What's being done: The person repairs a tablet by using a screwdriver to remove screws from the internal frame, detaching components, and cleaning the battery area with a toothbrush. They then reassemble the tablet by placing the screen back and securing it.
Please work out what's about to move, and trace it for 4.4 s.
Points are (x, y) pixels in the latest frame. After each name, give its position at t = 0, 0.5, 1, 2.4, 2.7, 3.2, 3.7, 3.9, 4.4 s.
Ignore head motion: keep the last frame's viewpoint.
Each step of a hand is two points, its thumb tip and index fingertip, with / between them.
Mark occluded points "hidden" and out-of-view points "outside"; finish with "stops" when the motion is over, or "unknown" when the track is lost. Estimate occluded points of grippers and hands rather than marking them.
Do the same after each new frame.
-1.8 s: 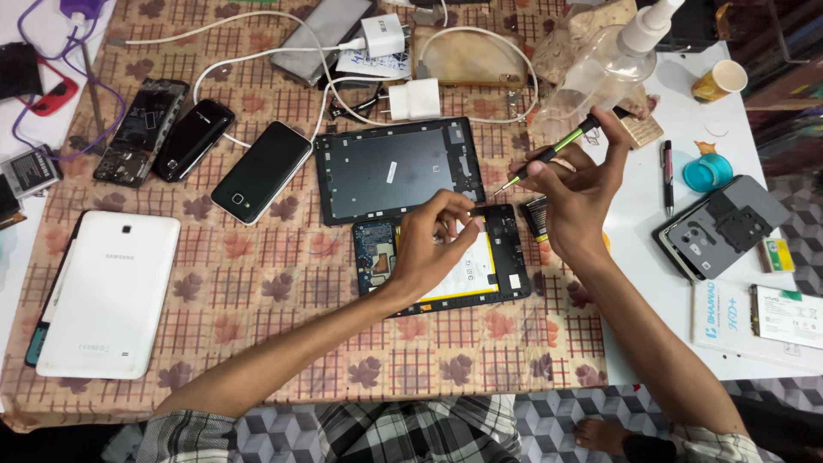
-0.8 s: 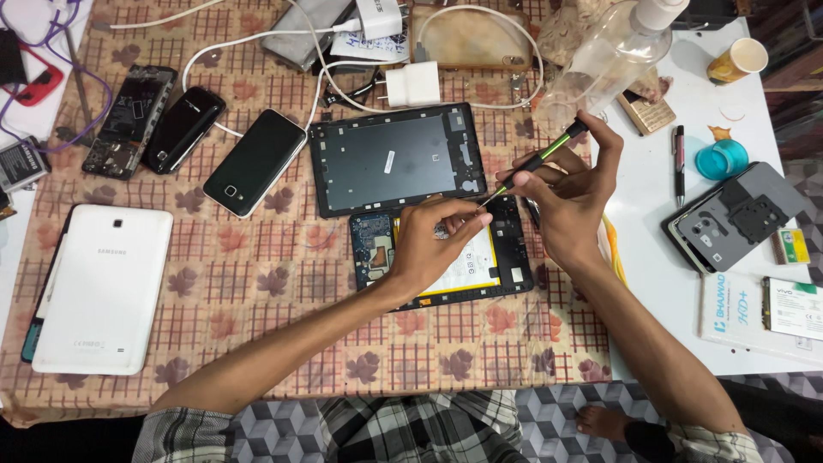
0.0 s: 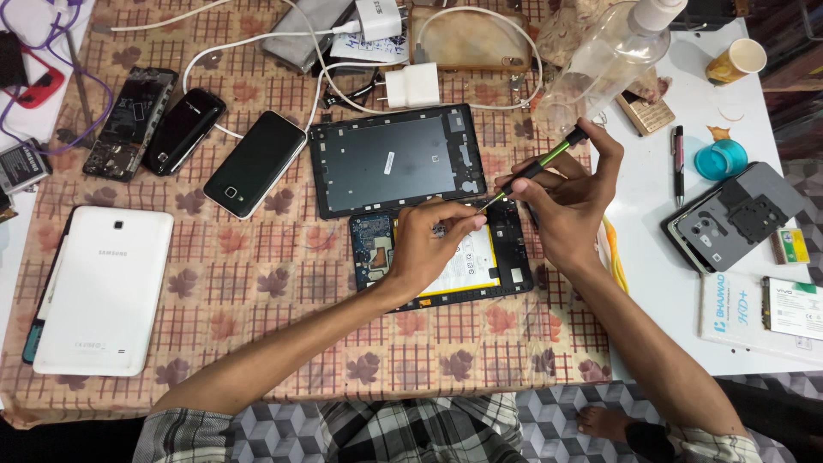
green and black screwdriver: (534, 168) (533, 169) (532, 171) (531, 169) (529, 170) (526, 173) (519, 178) (519, 178) (512, 182)
left hand: (482, 222)/(478, 214) (481, 220)/(478, 215) (480, 218)/(477, 212) (490, 244)/(490, 242) (497, 260)/(504, 247) (500, 267)/(505, 253) stops
right hand: (514, 181)/(579, 124) (513, 183)/(578, 125) (514, 182)/(580, 129) (520, 179)/(565, 135) (514, 184)/(561, 143) (513, 185)/(556, 144) (507, 191)/(535, 153) (508, 192)/(535, 152) (503, 192)/(521, 156)

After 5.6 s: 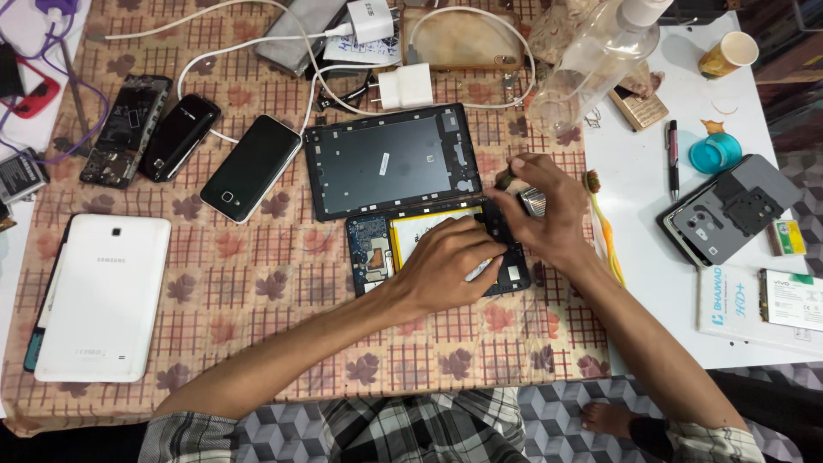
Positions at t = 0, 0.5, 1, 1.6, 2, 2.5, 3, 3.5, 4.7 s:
green and black screwdriver: (504, 180) (507, 176) (505, 180) (501, 182) (503, 180) (503, 177) (500, 177) (501, 180) (545, 155)
right hand: (489, 189)/(523, 162) (507, 190)/(529, 155) (489, 189)/(523, 158) (495, 194)/(510, 156) (493, 191)/(514, 155) (488, 191)/(524, 153) (494, 197)/(520, 155) (490, 195)/(516, 153) (522, 169)/(592, 130)

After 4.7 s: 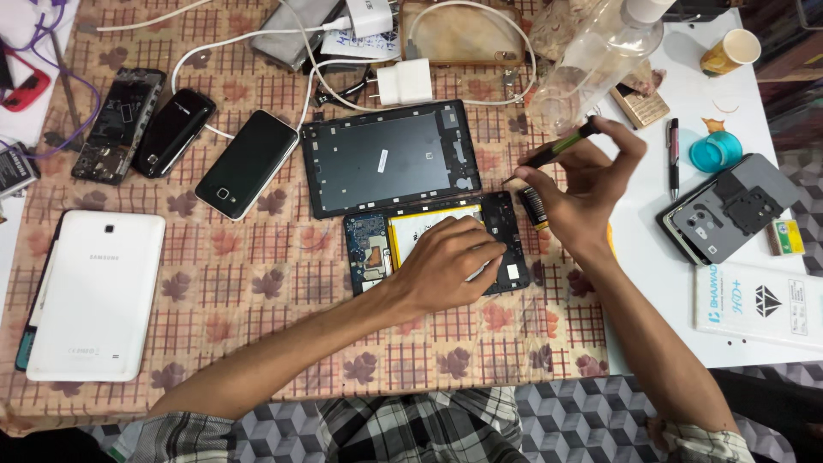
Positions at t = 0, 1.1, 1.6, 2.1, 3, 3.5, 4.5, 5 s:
green and black screwdriver: (547, 154) (525, 158) (464, 160) (392, 125) (374, 123) (484, 131) (554, 171) (546, 174)
left hand: (495, 261)/(498, 253) (494, 268)/(494, 257) (488, 272)/(489, 258) (490, 286)/(478, 280) (492, 290)/(472, 285) (487, 274)/(479, 272) (479, 224)/(484, 205) (495, 234)/(495, 212)
right hand: (522, 168)/(594, 128) (505, 173)/(566, 126) (455, 177)/(486, 119) (389, 139)/(411, 78) (369, 139)/(387, 78) (469, 144)/(525, 83) (542, 183)/(607, 134) (534, 186)/(595, 132)

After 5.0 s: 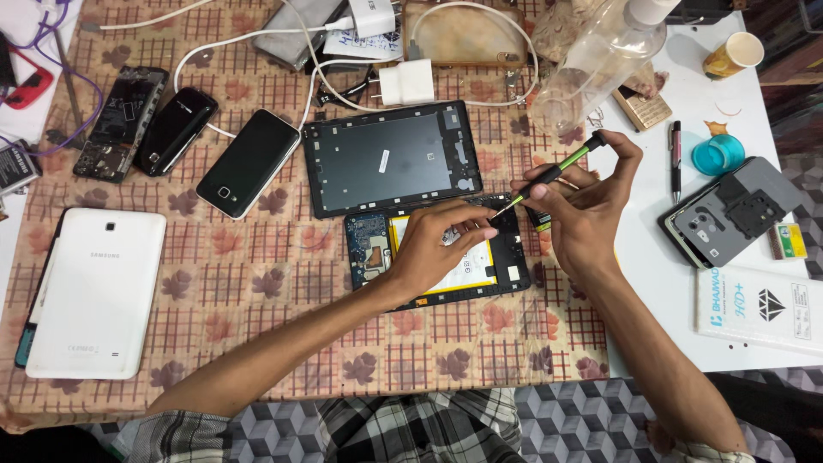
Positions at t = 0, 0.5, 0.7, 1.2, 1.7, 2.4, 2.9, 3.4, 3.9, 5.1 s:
green and black screwdriver: (547, 176) (544, 177) (543, 178) (548, 181) (546, 183) (545, 185) (550, 184) (568, 256) (550, 267) (528, 295)
left hand: (494, 236)/(495, 215) (493, 234)/(490, 220) (492, 233)/(490, 222) (490, 230)/(490, 223) (490, 232)/(489, 223) (486, 232)/(487, 224) (491, 236)/(489, 220) (491, 260)/(497, 239) (493, 261)/(497, 241) (495, 262)/(498, 246)
right hand: (534, 189)/(596, 135) (530, 190)/(589, 138) (530, 190)/(588, 139) (533, 194)/(598, 144) (530, 194)/(595, 152) (528, 199)/(591, 157) (533, 195)/(604, 155) (550, 272)/(620, 233) (534, 283)/(586, 249) (516, 294)/(540, 291)

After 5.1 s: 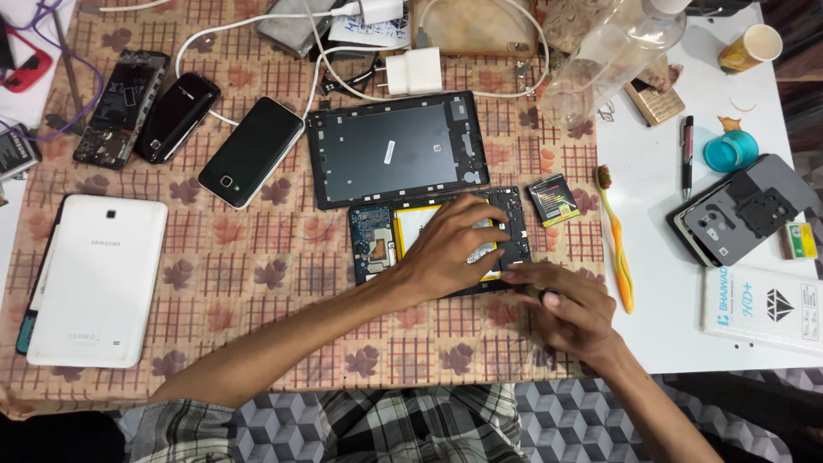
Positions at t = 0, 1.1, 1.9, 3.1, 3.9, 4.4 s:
right hand: (520, 291)/(546, 289) (516, 296)/(541, 293) (518, 284)/(546, 271) (516, 293)/(549, 283) (516, 294)/(560, 276) (514, 299)/(549, 298)

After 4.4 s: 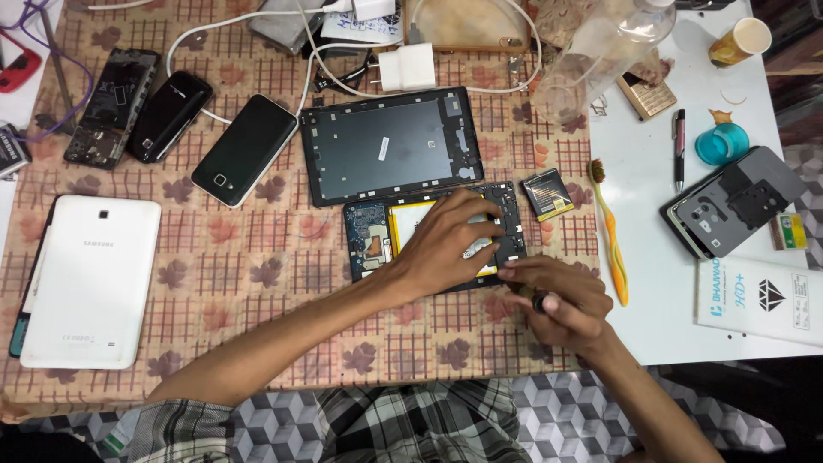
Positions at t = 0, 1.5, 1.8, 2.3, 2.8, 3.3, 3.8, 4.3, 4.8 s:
green and black screwdriver: (527, 293) (535, 281) (526, 287) (528, 282) (531, 278) (537, 276) (531, 273) (529, 279) (523, 277)
right hand: (510, 294)/(545, 292) (502, 284)/(549, 275) (504, 286)/(528, 286) (508, 284)/(532, 278) (496, 277)/(537, 274) (521, 276)/(546, 266) (518, 275)/(536, 263) (506, 286)/(545, 272) (499, 279)/(539, 269)

